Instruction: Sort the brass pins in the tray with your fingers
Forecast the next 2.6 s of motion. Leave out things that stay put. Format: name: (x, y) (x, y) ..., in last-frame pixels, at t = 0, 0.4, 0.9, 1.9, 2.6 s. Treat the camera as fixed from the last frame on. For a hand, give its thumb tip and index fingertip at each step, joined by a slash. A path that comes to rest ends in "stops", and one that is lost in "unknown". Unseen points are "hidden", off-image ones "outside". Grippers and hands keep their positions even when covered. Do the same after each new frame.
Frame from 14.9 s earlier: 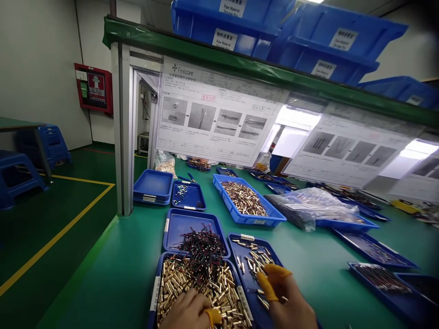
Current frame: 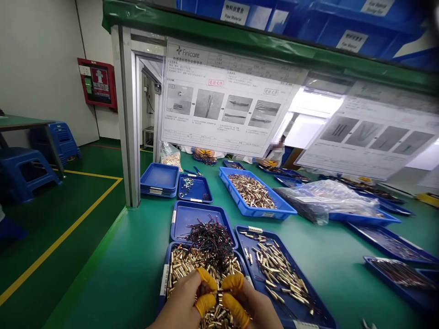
brass pin: (219, 293) (210, 291) (212, 292) (216, 295) hidden
left hand: (208, 298)/(214, 297) (206, 295)/(211, 295) (201, 302)/(210, 312) (205, 303)/(212, 297) (209, 308)/(217, 311)
right hand: (222, 294)/(221, 294) (226, 295)/(223, 296) (236, 301)/(227, 307) (229, 299)/(229, 320) (208, 300)/(215, 314)

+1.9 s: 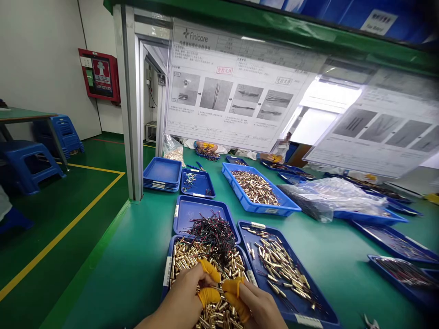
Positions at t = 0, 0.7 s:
left hand: (207, 294)/(215, 289) (212, 299)/(219, 302)
right hand: (232, 291)/(231, 311) (211, 292)/(217, 305)

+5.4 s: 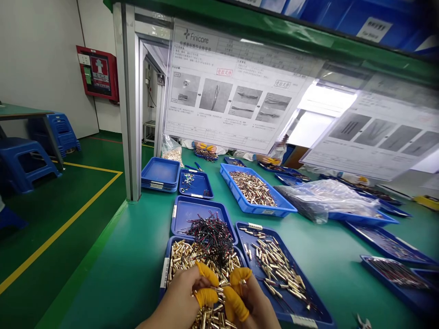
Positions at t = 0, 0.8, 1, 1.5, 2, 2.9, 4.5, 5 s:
brass pin: (221, 287) (218, 288) (215, 295) hidden hidden hidden hidden hidden
left hand: (215, 295)/(216, 290) (208, 289)/(214, 286) (202, 296)/(212, 296) (221, 315)/(226, 303) (215, 316)/(214, 307) (210, 282)/(211, 284) (207, 272)/(204, 272) (204, 276)/(204, 274)
right hand: (224, 285)/(223, 285) (223, 292)/(220, 292) (213, 299)/(219, 302) (248, 282)/(251, 281) (194, 259)/(182, 268) unknown

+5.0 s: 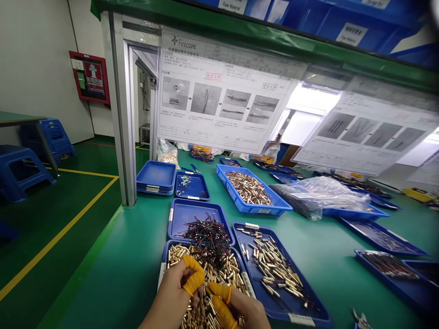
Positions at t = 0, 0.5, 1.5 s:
left hand: (200, 280)/(201, 277) (209, 287)/(207, 285) (221, 320)/(216, 306)

